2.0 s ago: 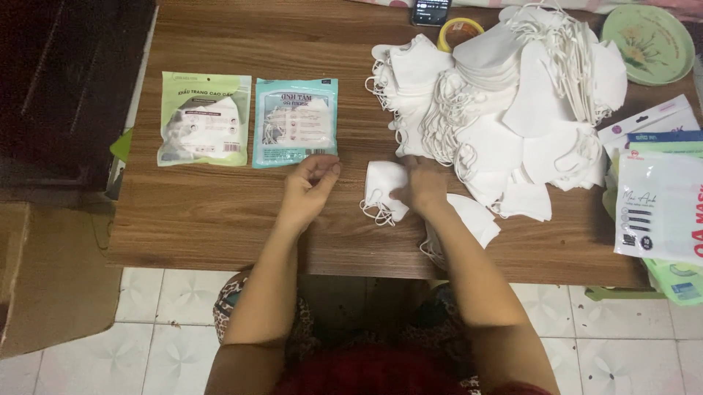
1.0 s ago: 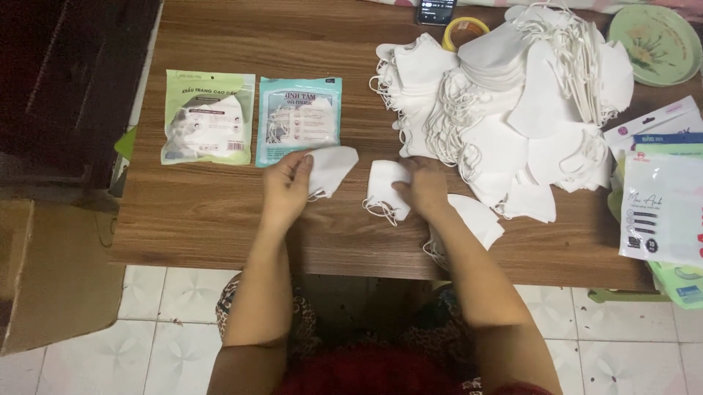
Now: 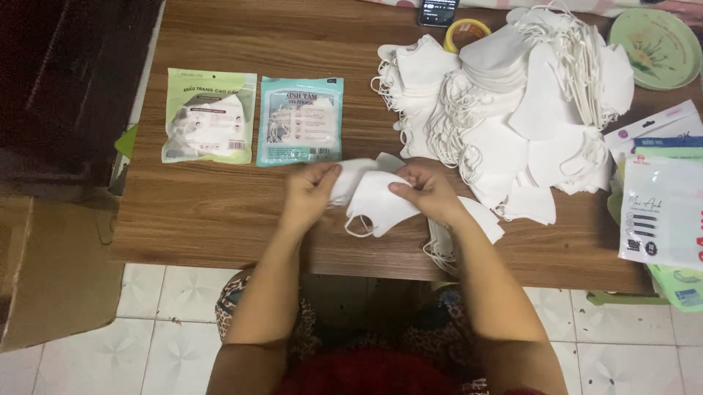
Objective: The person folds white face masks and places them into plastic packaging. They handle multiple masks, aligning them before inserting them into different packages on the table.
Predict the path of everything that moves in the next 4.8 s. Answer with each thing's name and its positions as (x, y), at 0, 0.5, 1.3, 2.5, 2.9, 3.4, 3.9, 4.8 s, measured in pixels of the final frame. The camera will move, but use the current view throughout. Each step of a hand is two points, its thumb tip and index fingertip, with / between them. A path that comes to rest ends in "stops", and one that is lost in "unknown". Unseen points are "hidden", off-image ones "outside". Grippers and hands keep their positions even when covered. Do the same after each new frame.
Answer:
stack of white face masks: (349, 178) (370, 200) (337, 169) (375, 201) (373, 200) (382, 207) (363, 179) (361, 188)
white face mask: (389, 161) (389, 161) (388, 184) (381, 204) hidden hidden hidden hidden
small pile of white face masks: (476, 225) (476, 225) (476, 225) (476, 225) (476, 225) (476, 225) (453, 223) (428, 213)
left hand: (337, 170)/(340, 172) (355, 181)/(363, 177) (317, 162)/(321, 158) (359, 184)/(362, 174) (355, 182)/(359, 174) (370, 187)/(379, 165) (345, 169)/(350, 158) (346, 177)/(351, 168)
right hand: (392, 187)/(392, 185) (385, 189)/(388, 189) (399, 187)/(408, 166) (391, 188)/(394, 190) (383, 192)/(397, 169) (388, 190)/(394, 180) (451, 239)/(457, 209) (424, 204)/(428, 177)

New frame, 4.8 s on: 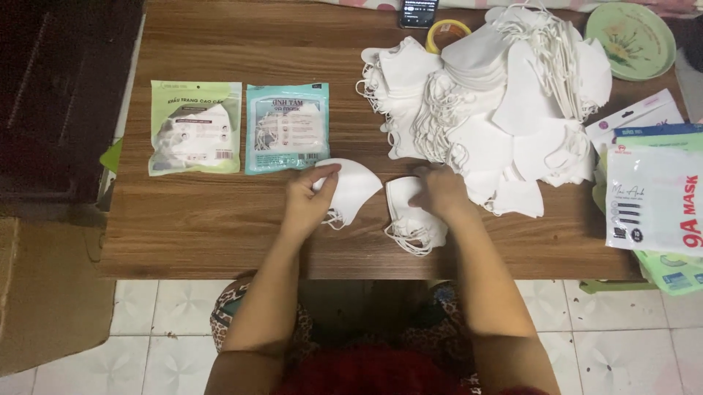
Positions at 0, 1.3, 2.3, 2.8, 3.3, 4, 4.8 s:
stack of white face masks: (349, 188) (375, 213) (351, 192) (345, 189) (366, 205) (375, 214) (350, 184)
white face mask: hidden hidden (410, 201) (415, 207) (388, 211) (385, 216) hidden
left hand: (334, 177)/(339, 168) (364, 191)/(365, 186) (339, 177)/(340, 175) (336, 176)/(337, 172) (359, 186)/(362, 182) (364, 192)/(367, 187) (332, 173)/(333, 169)
right hand: (414, 201)/(417, 174) (383, 194)/(384, 188) (403, 200)/(410, 174) (412, 190)/(414, 181) (388, 193)/(390, 185) (383, 195)/(385, 189) (409, 193)/(410, 174)

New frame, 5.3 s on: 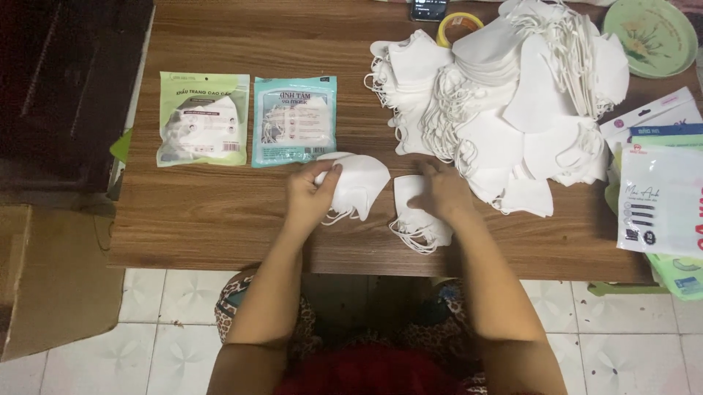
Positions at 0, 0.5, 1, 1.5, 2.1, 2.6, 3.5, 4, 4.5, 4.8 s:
stack of white face masks: (357, 183) (355, 184) (365, 201) (379, 211) (366, 190) stops
white face mask: (417, 203) (418, 202) (393, 209) (388, 212) hidden hidden hidden hidden hidden hidden
left hand: (336, 168)/(336, 165) (339, 167)/(339, 165) (361, 183)/(364, 179) (373, 190)/(374, 184) (341, 171)/(341, 166) (339, 168)/(340, 164) (345, 171)/(344, 167) stops
right hand: (411, 203)/(421, 167) (419, 186)/(422, 175) (397, 193)/(399, 192) (390, 195)/(391, 194) (415, 197)/(419, 179) (418, 202)/(421, 181) (420, 199)/(427, 186) (419, 203)/(425, 190) (428, 202)/(430, 188) (430, 200)/(434, 183)

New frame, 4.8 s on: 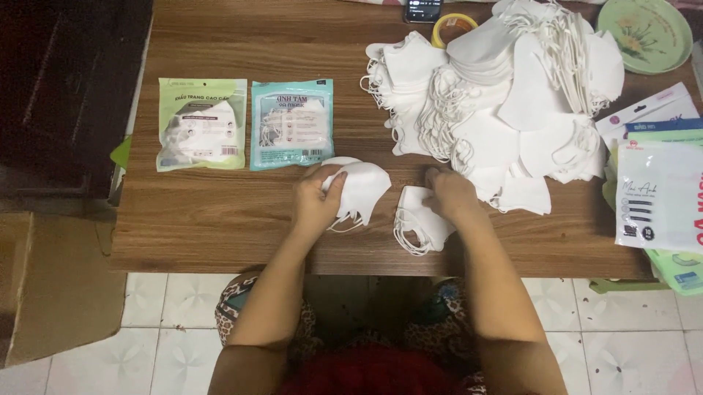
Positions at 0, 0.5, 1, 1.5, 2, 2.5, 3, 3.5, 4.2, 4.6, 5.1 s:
stack of white face masks: (359, 191) (359, 190) (359, 191) (360, 191) (365, 194) (378, 211) (380, 212) (361, 186) (361, 187) (366, 193) (378, 212)
white face mask: hidden (424, 211) (423, 212) (424, 211) (414, 218) (389, 215) (389, 216) hidden hidden hidden hidden
white face mask: hidden hidden hidden hidden hidden hidden hidden (423, 210) (422, 211) (422, 220) (391, 218)
left hand: (343, 174)/(342, 169) (342, 172)/(341, 167) (343, 173)/(341, 169) (343, 174)/(342, 169) (355, 178)/(353, 175) (365, 188)/(368, 187) (376, 197)/(371, 189) (338, 173)/(335, 167) (340, 172)/(338, 168) (346, 177)/(344, 172) (366, 190)/(368, 187)
right hand: (428, 200)/(432, 183) (431, 195)/(429, 187) (432, 194)/(430, 188) (432, 192)/(431, 186) (412, 192)/(409, 190) (390, 193)/(389, 190) (387, 192)/(388, 190) (420, 202)/(424, 185) (421, 202)/(426, 185) (417, 201)/(419, 194) (388, 196)/(391, 190)

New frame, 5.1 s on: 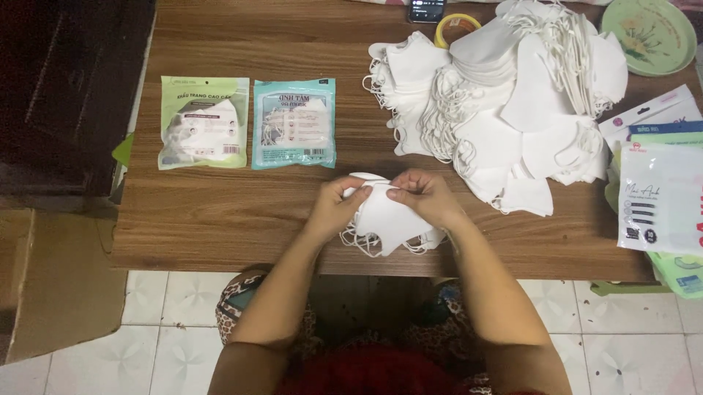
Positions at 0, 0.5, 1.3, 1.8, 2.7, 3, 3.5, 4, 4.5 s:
stack of white face masks: (379, 212) (384, 215) (367, 192) (369, 194) (370, 194) (368, 194) (370, 199) (383, 216) (385, 216)
small pile of white face masks: (431, 229) (431, 229) (436, 217) (444, 215) (449, 217) (448, 205) (456, 203) (463, 202) (463, 202)
white face mask: hidden hidden hidden hidden (448, 214) (442, 202) (416, 223) (396, 219) (395, 219)
left hand: (368, 190)/(370, 186) (378, 196)/(375, 189) (345, 174)/(342, 170) (351, 177)/(344, 173) (351, 177)/(346, 173) (349, 176)/(346, 172) (359, 181)/(356, 177) (373, 195)/(371, 188) (369, 192)/(369, 186)
right hand: (390, 196)/(392, 190) (388, 196)/(391, 191) (435, 209)/(434, 182) (437, 198)/(438, 177) (460, 197)/(456, 187) (455, 179)/(454, 171) (415, 201)/(414, 194) (394, 202)/(393, 195) (394, 194)/(396, 190)

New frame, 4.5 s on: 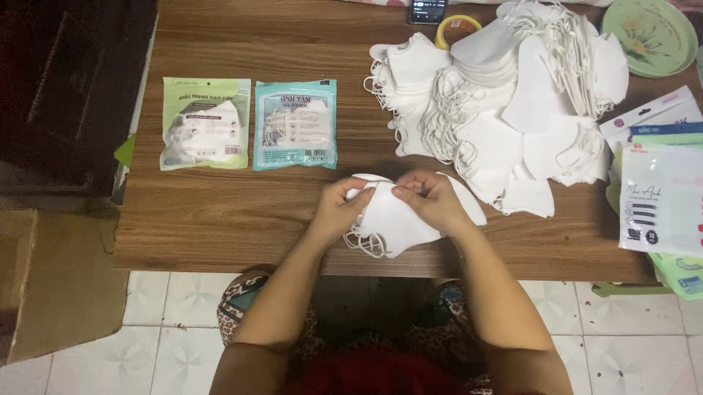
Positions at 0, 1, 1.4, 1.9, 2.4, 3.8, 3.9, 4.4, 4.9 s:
stack of white face masks: (387, 216) (379, 206) (371, 193) (381, 201) (385, 203) (382, 196) (380, 197) (382, 199) (384, 221)
small pile of white face masks: (466, 202) (466, 202) (446, 215) (474, 216) stops
left hand: (370, 192)/(371, 187) (367, 187)/(363, 180) (351, 179)/(346, 173) (359, 183)/(361, 181) (373, 190)/(371, 157) (348, 174)/(361, 177) (356, 171)/(365, 172) (360, 172)/(369, 175) (401, 243)/(386, 181)
right hand: (396, 194)/(398, 190) (393, 192)/(399, 187) (432, 204)/(429, 194) (422, 179)/(424, 162) (396, 193)/(399, 165) (385, 203)/(390, 193) (386, 206)/(389, 195) (385, 211)/(390, 191) (394, 236)/(388, 219)

